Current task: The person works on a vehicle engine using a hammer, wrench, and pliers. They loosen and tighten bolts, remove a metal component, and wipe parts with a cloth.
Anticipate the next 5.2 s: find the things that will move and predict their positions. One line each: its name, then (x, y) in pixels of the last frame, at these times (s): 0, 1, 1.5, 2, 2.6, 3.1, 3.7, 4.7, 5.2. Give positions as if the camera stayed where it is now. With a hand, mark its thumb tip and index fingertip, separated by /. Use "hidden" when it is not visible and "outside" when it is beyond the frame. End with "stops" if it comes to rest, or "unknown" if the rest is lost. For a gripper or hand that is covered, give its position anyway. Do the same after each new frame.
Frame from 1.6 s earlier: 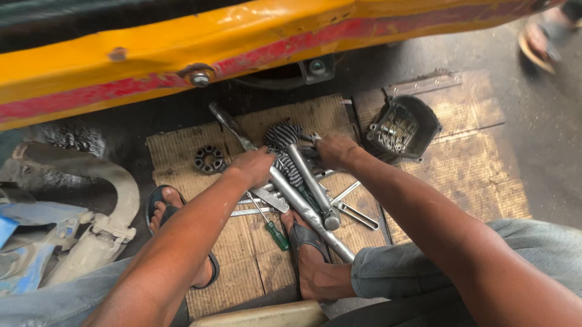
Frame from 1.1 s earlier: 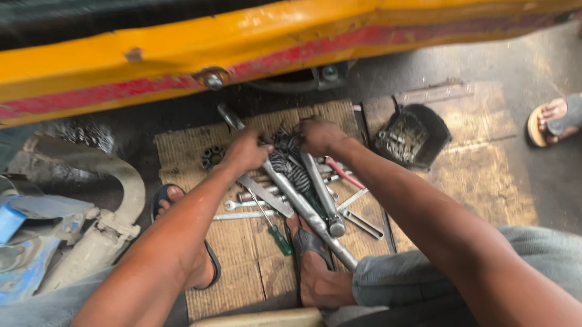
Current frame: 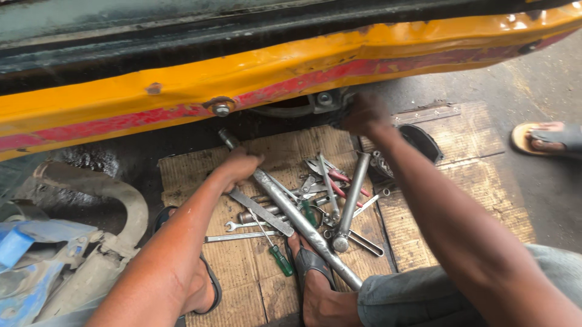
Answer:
striped cloth: (346, 114) (327, 153) stops
long steel pipe: (289, 209) (289, 209) (284, 211) (274, 220) (263, 238) (259, 243) stops
large green-handled screwdriver: (306, 211) (326, 219) (337, 223) (331, 222) (338, 219) stops
flat steel ruler: (261, 212) (264, 223) (241, 249) stops
left hand: (260, 157)/(252, 161) (254, 218)/(242, 192) (270, 216)/(270, 191) (267, 220)/(262, 204) (250, 224)/(250, 217) (250, 230)/(245, 218) (246, 229)/(250, 220) (262, 196)/(254, 187) (252, 184)/(249, 178)
right hand: (344, 120)/(351, 117) (292, 166)/(301, 168) (312, 196)/(315, 194) (306, 192)/(306, 189) (299, 194)/(305, 194) (296, 195)/(302, 191) (301, 218)/(304, 209) (302, 210)/(309, 209) (295, 174)/(280, 167)

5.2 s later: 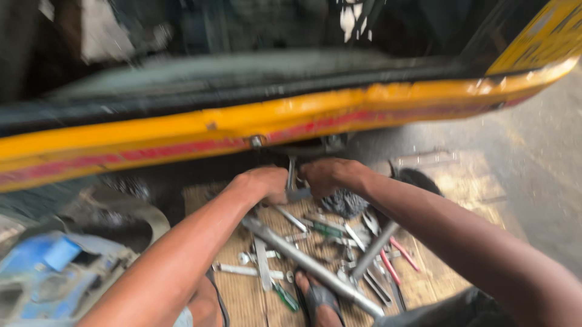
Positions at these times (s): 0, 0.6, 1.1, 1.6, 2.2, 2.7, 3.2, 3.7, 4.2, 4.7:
flat metal feeler gauge: (298, 194) outside outside outside outside outside outside outside hidden hidden
left hand: (279, 201)/(276, 196) outside outside outside outside outside outside outside outside outside
right hand: (318, 194)/(304, 187) outside outside outside outside outside outside outside outside outside

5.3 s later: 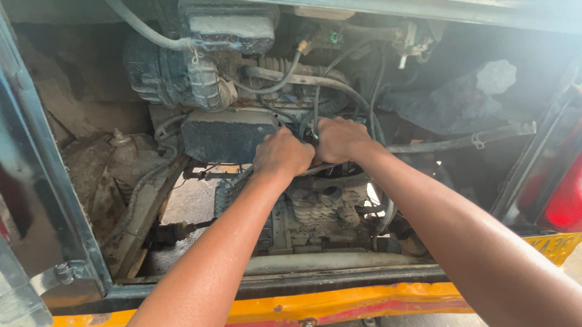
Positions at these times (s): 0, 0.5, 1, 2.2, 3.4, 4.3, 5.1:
left hand: (302, 150)/(286, 139) (304, 151)/(285, 140) (304, 151)/(286, 139) (300, 123)/(292, 117) (318, 159)/(302, 156) (319, 160)/(303, 155) (316, 163)/(305, 151)
right hand: (313, 164)/(323, 135) (311, 164)/(321, 132) (319, 161)/(323, 136) (308, 133)/(319, 126) (315, 143)/(330, 137) (315, 143)/(315, 135) (319, 147)/(313, 133)

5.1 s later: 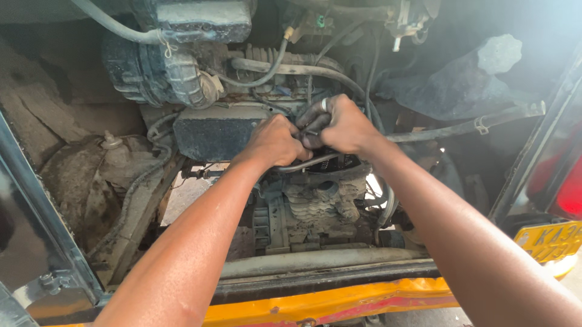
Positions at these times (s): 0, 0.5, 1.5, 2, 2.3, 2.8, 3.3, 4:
left hand: (309, 159)/(298, 146) (304, 157)/(287, 145) (302, 146)/(300, 137) (304, 145)/(296, 130) (309, 154)/(305, 137) (302, 175)/(292, 171) outside outside
right hand: (311, 142)/(305, 128) (313, 135)/(323, 125) (314, 136)/(321, 125) (319, 141)/(325, 131) (307, 135)/(335, 126) (342, 220)/(349, 206) outside/(363, 317) outside

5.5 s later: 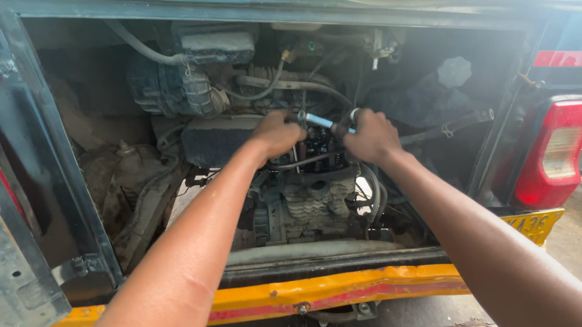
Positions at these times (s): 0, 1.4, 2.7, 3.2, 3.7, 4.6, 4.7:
thin steel socket wrench: (320, 121) hidden (308, 140) (306, 140) (315, 138) (313, 136) (311, 135)
left hand: (297, 135)/(294, 125) (300, 137)/(297, 132) (301, 135)/(294, 144) (301, 136)/(297, 143) (304, 137)/(293, 144) (301, 137)/(296, 150) (301, 136)/(297, 149)
right hand: (333, 127)/(347, 129) (295, 165)/(295, 164) (328, 156)/(335, 161) (324, 152)/(330, 150) (326, 142)/(350, 149) (324, 139)/(337, 138) (325, 139)/(337, 136)

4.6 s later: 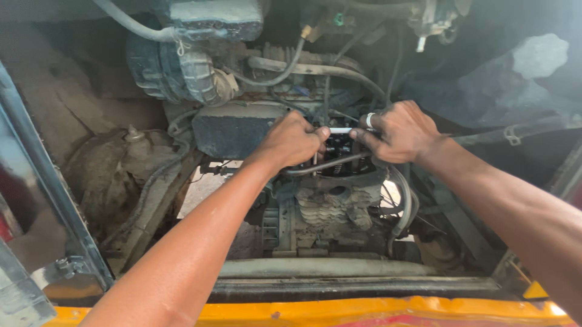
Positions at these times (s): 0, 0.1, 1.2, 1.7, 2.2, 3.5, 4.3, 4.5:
thin steel socket wrench: (339, 131) (337, 129) hidden outside hidden outside stops
left hand: (325, 132)/(318, 147) (325, 130)/(319, 145) outside outside outside outside (360, 280)/(365, 270) (378, 260)/(381, 253)
right hand: (354, 134)/(370, 133) (355, 135)/(369, 132) outside outside outside outside outside outside/(375, 316)

